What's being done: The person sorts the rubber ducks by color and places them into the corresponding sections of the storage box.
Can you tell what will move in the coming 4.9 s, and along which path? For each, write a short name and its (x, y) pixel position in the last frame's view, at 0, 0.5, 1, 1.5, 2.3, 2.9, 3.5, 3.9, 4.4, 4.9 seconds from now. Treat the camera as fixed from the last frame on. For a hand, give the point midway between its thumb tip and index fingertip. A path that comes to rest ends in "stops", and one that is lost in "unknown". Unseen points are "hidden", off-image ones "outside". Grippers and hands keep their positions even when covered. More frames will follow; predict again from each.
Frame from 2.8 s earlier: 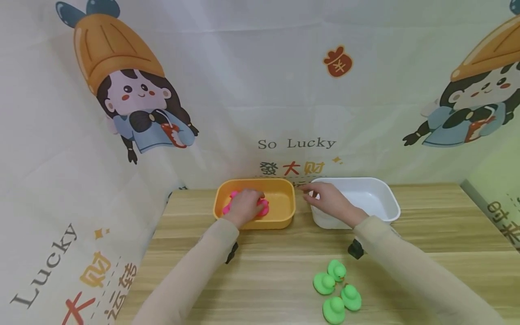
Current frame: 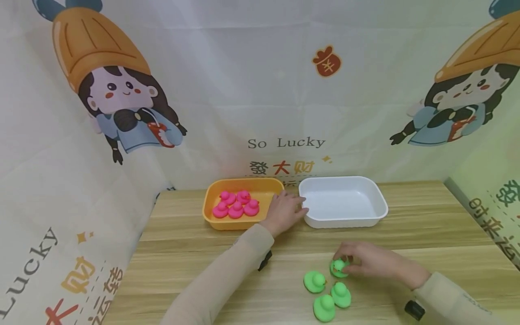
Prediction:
green rubber duck: (339, 268) (344, 226) (337, 196) (323, 187) (315, 196) stops
right hand: (325, 260) (331, 220) (323, 192) (311, 183) (303, 191) (302, 191) (309, 188) (317, 200) (325, 229) (329, 257)

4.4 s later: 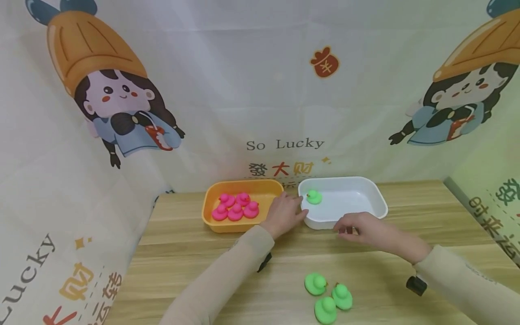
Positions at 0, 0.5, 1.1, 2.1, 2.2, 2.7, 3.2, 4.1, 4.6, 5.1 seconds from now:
green rubber duck: (342, 297) (342, 297) (342, 296) (351, 275) (353, 269) (354, 234) (349, 205) (341, 184) (333, 195) (331, 198)
right hand: (325, 230) (329, 259) (328, 281) (337, 264) (339, 258) (342, 226) (334, 200) (326, 182) (321, 191) (318, 193)

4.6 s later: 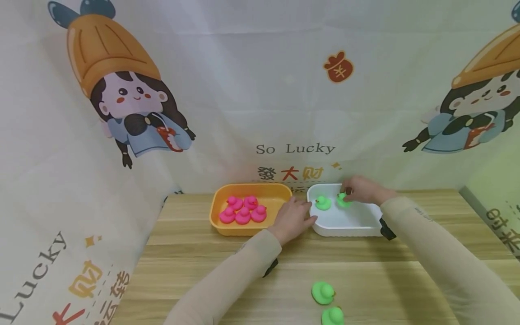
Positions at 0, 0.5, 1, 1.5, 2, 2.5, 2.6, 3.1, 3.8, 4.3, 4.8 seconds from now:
green rubber duck: (332, 317) (332, 317) (332, 317) (332, 317) (332, 317) (332, 317) (332, 317) (332, 317) (336, 319) (344, 313) (352, 296)
right hand: (331, 196) (327, 198) (332, 194) (338, 203) (343, 223) (334, 255) (333, 263) (327, 297) (325, 302) (329, 297) (337, 282)

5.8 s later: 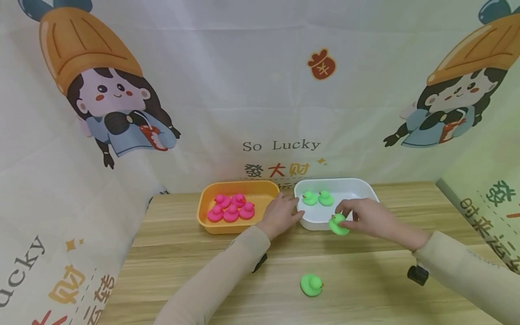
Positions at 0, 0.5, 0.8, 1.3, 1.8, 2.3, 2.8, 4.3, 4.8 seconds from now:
green rubber duck: (339, 225) (338, 198) (336, 196) (330, 203) (327, 209) stops
right hand: (326, 217) (324, 193) (323, 192) (319, 198) (315, 203) (316, 202) (318, 199) (316, 247) (305, 274)

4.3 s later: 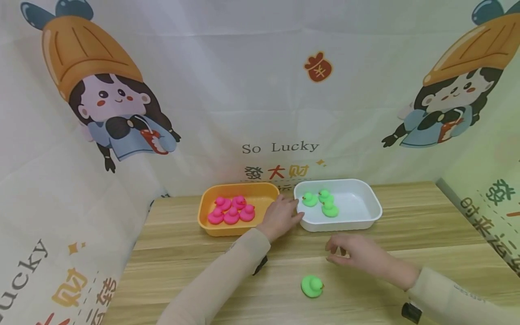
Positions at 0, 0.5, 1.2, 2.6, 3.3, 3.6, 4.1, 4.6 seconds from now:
green rubber duck: (312, 286) (311, 286) (315, 282) (326, 249) (326, 207) (319, 205) (317, 211) (317, 212)
right hand: (316, 248) (305, 275) (305, 271) (314, 239) (314, 201) (307, 199) (305, 205) (305, 205)

